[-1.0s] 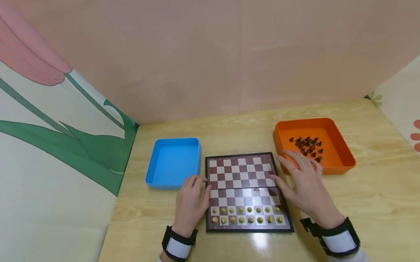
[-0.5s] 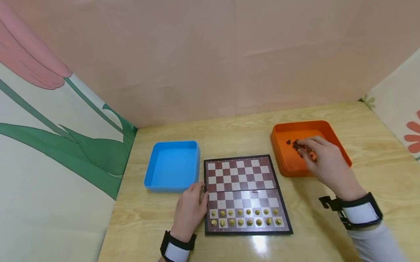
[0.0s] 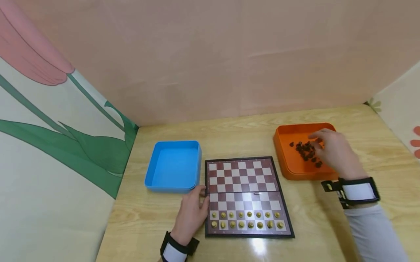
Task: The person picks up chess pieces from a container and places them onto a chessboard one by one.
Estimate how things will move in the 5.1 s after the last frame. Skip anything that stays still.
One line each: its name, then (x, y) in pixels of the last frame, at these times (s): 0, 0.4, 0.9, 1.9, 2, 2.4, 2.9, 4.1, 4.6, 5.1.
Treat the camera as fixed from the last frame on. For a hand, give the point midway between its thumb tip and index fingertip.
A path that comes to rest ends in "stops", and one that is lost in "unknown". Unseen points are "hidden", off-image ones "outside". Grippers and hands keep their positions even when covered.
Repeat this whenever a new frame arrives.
black chess piece: hidden hidden (310, 145) (272, 143) (267, 146) (254, 153) (244, 161) (242, 164) stops
right hand: (321, 141) (319, 144) (323, 142) (283, 141) (278, 143) (265, 151) (254, 158) (260, 154) (284, 141) (304, 137)

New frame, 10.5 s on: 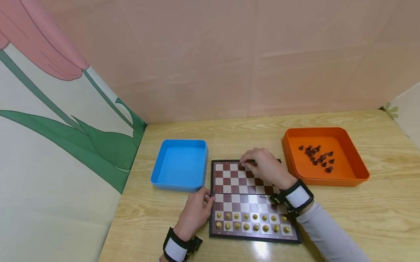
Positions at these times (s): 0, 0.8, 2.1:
right hand: (252, 165) (252, 165) (273, 149)

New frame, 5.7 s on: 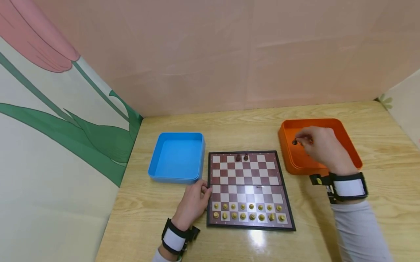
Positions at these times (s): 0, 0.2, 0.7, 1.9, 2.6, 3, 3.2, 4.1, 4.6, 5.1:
black chess piece: (295, 142) (286, 142) (269, 147) (253, 157) stops
right hand: (307, 141) (299, 141) (282, 145) (265, 155) (264, 157) (264, 157) (266, 155) (293, 144) (308, 142) (321, 143)

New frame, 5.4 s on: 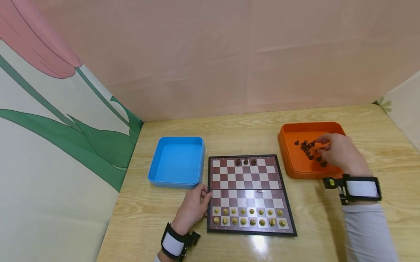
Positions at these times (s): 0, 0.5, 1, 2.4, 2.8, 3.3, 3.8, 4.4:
black chess piece: (319, 151) (319, 151) (319, 151) (303, 144) (284, 148) (271, 154) (264, 158) (262, 160)
right hand: (328, 147) (330, 149) (331, 150) (314, 144) (297, 149) (283, 155) (275, 159) (272, 161)

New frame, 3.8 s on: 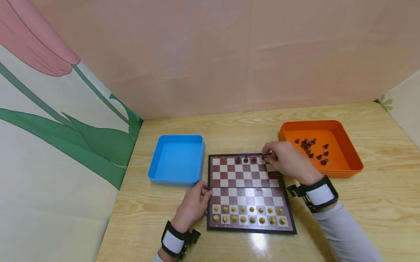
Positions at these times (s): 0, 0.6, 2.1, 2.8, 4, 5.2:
right hand: (275, 158) (272, 159) (273, 159) (285, 150) (331, 147) (337, 156)

